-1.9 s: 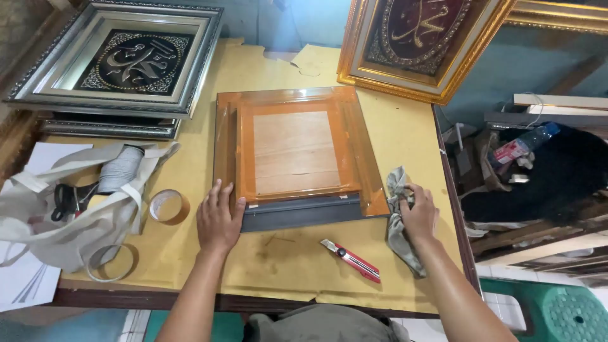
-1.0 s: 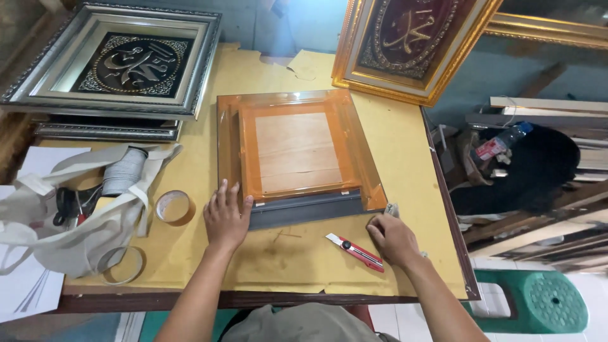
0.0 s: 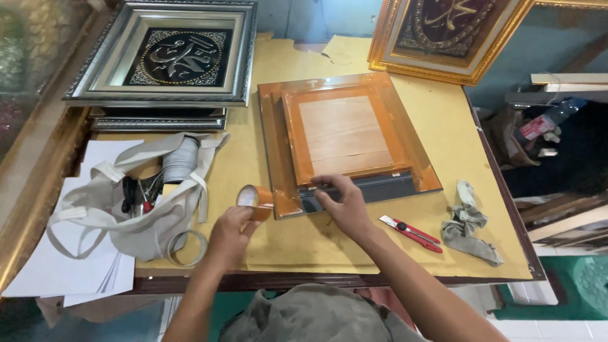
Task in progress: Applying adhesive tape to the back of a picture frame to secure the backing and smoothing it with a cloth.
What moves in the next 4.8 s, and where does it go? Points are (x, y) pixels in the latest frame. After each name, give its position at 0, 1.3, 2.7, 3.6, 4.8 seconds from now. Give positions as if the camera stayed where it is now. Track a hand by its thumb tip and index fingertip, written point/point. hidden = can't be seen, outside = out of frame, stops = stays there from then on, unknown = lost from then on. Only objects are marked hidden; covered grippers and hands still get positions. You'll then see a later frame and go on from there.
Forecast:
orange-brown tape roll: (255, 202) (315, 172) (289, 166) (289, 169) (281, 161)
left hand: (258, 222)/(258, 219) (329, 178)/(322, 173) (306, 178)/(297, 158) (306, 180)/(297, 161) (303, 167)/(288, 149)
right hand: (312, 195)/(313, 180) (360, 171)/(361, 173) (410, 156)/(411, 166) (413, 164)/(422, 148) (392, 159)/(402, 140)

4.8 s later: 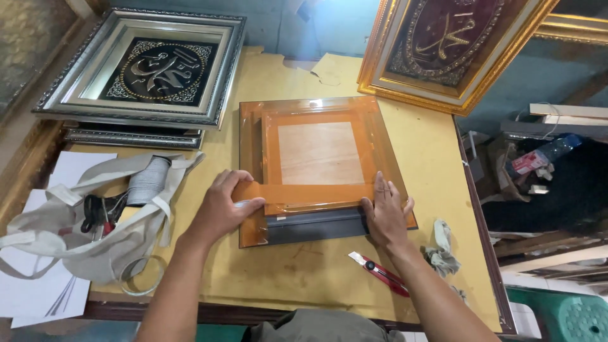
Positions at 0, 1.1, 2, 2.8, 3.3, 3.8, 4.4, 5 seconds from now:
grey cloth rag: (442, 256) (442, 256) (304, 245) (321, 230) (322, 231) (380, 217) (381, 240) (347, 225)
left hand: (264, 202)/(251, 181) (254, 214)/(246, 199) (253, 211)/(248, 196) stops
right hand: (364, 195)/(378, 174) (410, 238)/(419, 224) (274, 230)/(267, 198) (275, 228)/(266, 198) (272, 224)/(260, 199) (370, 223)/(356, 188) (391, 210)/(387, 178) (288, 235)/(267, 207)

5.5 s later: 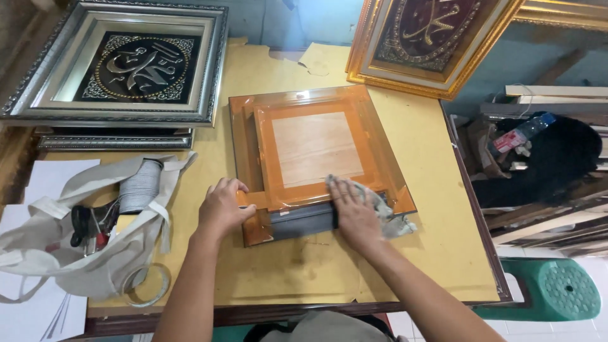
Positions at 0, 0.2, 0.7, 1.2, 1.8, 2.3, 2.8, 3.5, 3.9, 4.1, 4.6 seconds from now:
grey cloth rag: (385, 211) (382, 223) (467, 237) stops
orange-brown tape roll: (240, 200) (241, 200) (233, 207) (233, 202) (230, 197) (209, 208) (208, 212) (230, 216) (338, 224) (360, 223) (358, 228)
red utility knife: (385, 259) (385, 259) (379, 255) (318, 218) (269, 216) (274, 182) (250, 184) (397, 209) (432, 221) (431, 223) (428, 230)
left hand: (252, 210)/(244, 195) (253, 208)/(245, 194) (246, 202)/(220, 187) (251, 195)/(217, 194) (251, 191)/(212, 186) (217, 198)/(195, 201) (212, 207)/(196, 206) (241, 212)/(223, 218) (359, 245)/(332, 215) (387, 245)/(356, 209) (375, 238)/(349, 236)
right hand: (346, 215)/(331, 182) (396, 207)/(387, 174) (381, 267)/(380, 246) (309, 219)/(318, 223) (260, 216)/(268, 231) (273, 199)/(277, 194) (255, 216)/(267, 186) (379, 212)/(398, 203) (422, 229)/(435, 222) (408, 218)/(413, 202) (373, 220)/(370, 220)

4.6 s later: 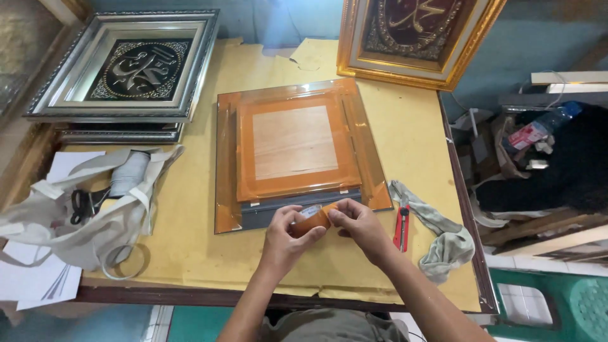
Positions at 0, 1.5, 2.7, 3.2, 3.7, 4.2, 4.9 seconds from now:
orange-brown tape roll: (310, 220) (208, 216) (212, 213) (195, 216) (212, 213) (225, 210) (227, 209)
left hand: (324, 230)/(303, 228) (222, 224)/(211, 205) (226, 218)/(215, 203) (207, 224)/(194, 204) (220, 220)/(214, 203) (232, 216)/(226, 198) (234, 214)/(233, 189)
right hand: (329, 213)/(329, 213) (370, 193)/(375, 194) (361, 187)/(385, 178) (365, 181)/(384, 175) (365, 181)/(383, 175) (380, 185)/(397, 178) (475, 209)/(469, 225)

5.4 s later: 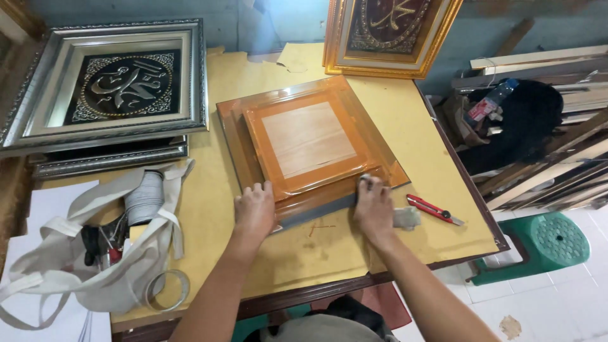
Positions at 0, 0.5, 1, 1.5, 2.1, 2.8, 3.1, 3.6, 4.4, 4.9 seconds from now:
grey cloth rag: (401, 215) (393, 217) (345, 220) (418, 202) (404, 191) (389, 206) (419, 198) (342, 223) (349, 214) (377, 211)
orange-brown tape roll: (265, 211) (264, 209) (269, 209) (267, 209) (271, 206) (271, 206) (270, 206) (270, 206) (267, 208) (251, 214)
left hand: (271, 218)/(266, 190) (265, 212)/(266, 189) (270, 212)/(276, 185) (275, 221)/(279, 186) (293, 206)/(281, 188) (286, 209)/(279, 187) (285, 210)/(280, 188) (280, 209)/(277, 187) (279, 211)/(275, 187) (267, 225)/(253, 203)
right hand: (364, 201)/(363, 183) (362, 204)/(355, 186) (304, 220)/(302, 201) (381, 185)/(377, 177) (366, 210)/(365, 183) (350, 227)/(343, 198) (389, 194)/(383, 172) (295, 221)/(297, 210) (291, 214)/(293, 212) (329, 199)/(328, 196)

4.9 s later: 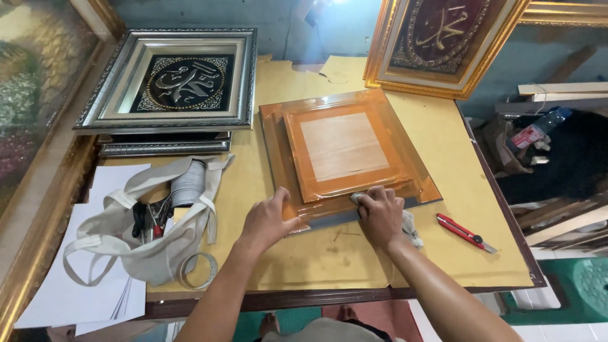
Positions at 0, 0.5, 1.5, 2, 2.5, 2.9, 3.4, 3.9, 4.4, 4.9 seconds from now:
grey cloth rag: (407, 224) (404, 226) (397, 221) (372, 228) (386, 195) (407, 220) (357, 233) (376, 216) (390, 226) (378, 224)
orange-brown tape roll: (285, 210) (281, 208) (279, 213) (281, 210) (278, 212) (270, 212) (270, 215) (271, 215) (274, 217) (267, 221)
left hand: (299, 222)/(288, 201) (297, 219)/(282, 196) (291, 216)/(281, 204) (294, 217)/(283, 199) (290, 216)/(278, 200) (281, 218)/(268, 206) (280, 219)/(269, 206) (281, 218)/(270, 207) (284, 220)/(272, 208) (346, 201)/(340, 182)
right hand: (359, 206)/(359, 204) (362, 205)/(362, 202) (368, 206)/(382, 207) (324, 225)/(311, 212) (394, 201)/(383, 195) (361, 213)/(355, 201) (309, 232)/(297, 210) (335, 222)/(324, 218) (385, 211)/(378, 208) (322, 234)/(324, 207)

